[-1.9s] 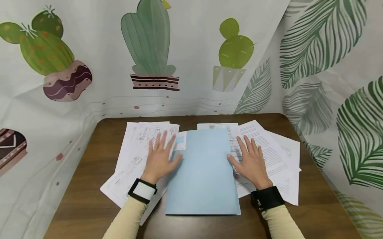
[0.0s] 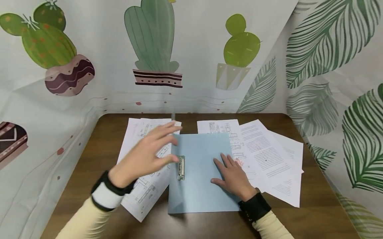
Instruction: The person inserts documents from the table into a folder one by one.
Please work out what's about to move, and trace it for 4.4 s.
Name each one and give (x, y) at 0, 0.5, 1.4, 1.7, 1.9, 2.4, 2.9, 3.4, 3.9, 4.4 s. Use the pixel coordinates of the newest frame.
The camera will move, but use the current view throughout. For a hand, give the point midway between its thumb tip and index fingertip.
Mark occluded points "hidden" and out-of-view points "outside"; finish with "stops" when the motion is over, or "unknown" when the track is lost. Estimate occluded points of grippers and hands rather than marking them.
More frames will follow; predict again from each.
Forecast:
light blue folder with metal clip: (191, 171) (172, 170) stops
left hand: (174, 154) (120, 157) (167, 173) (170, 175) (171, 175) unknown
right hand: (211, 170) (210, 170) (210, 170) (210, 170) (210, 170) (210, 169) (209, 169) (187, 167) (178, 166) (177, 166)

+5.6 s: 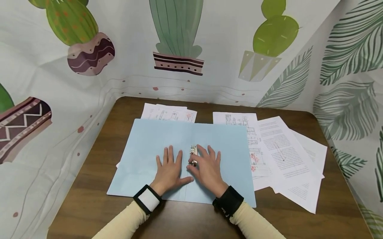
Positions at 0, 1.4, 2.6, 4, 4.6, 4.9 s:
right hand: (185, 164) (189, 147) (190, 139) (190, 139) (199, 134) (209, 133)

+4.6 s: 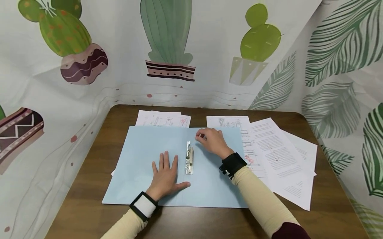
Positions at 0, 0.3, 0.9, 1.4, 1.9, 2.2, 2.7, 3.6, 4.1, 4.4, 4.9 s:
right hand: (193, 138) (203, 136) (239, 131) (259, 133) (279, 138) (288, 141) (290, 146) (286, 146) (287, 147) (287, 148) (293, 143)

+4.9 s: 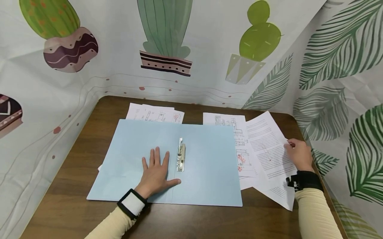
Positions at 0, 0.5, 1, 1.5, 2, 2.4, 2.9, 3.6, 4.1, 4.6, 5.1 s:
printed sheet with red marks: (269, 148) (283, 139) (294, 123) (276, 124) (240, 145) (222, 155) (212, 160) (212, 159) (209, 161) stops
right hand: (284, 144) (305, 130) (322, 119) (304, 126) (261, 144) (241, 153) (231, 158) (232, 158) (229, 159) stops

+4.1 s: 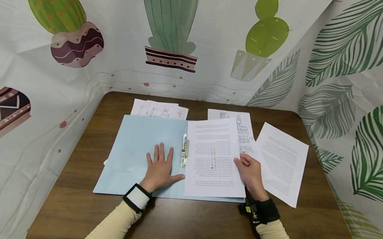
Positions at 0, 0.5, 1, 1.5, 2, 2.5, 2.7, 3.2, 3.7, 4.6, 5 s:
right hand: (233, 157) (233, 157) (232, 157) (231, 157) (232, 157) (231, 157) (232, 156) (230, 157) (229, 158) (233, 154) (250, 142)

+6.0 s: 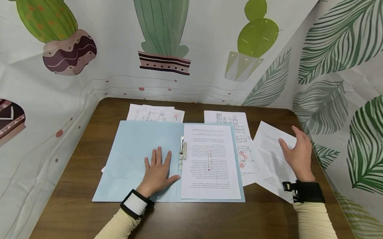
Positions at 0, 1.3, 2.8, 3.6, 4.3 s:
right hand: (286, 134) (294, 149) (291, 152) (299, 150) (307, 146)

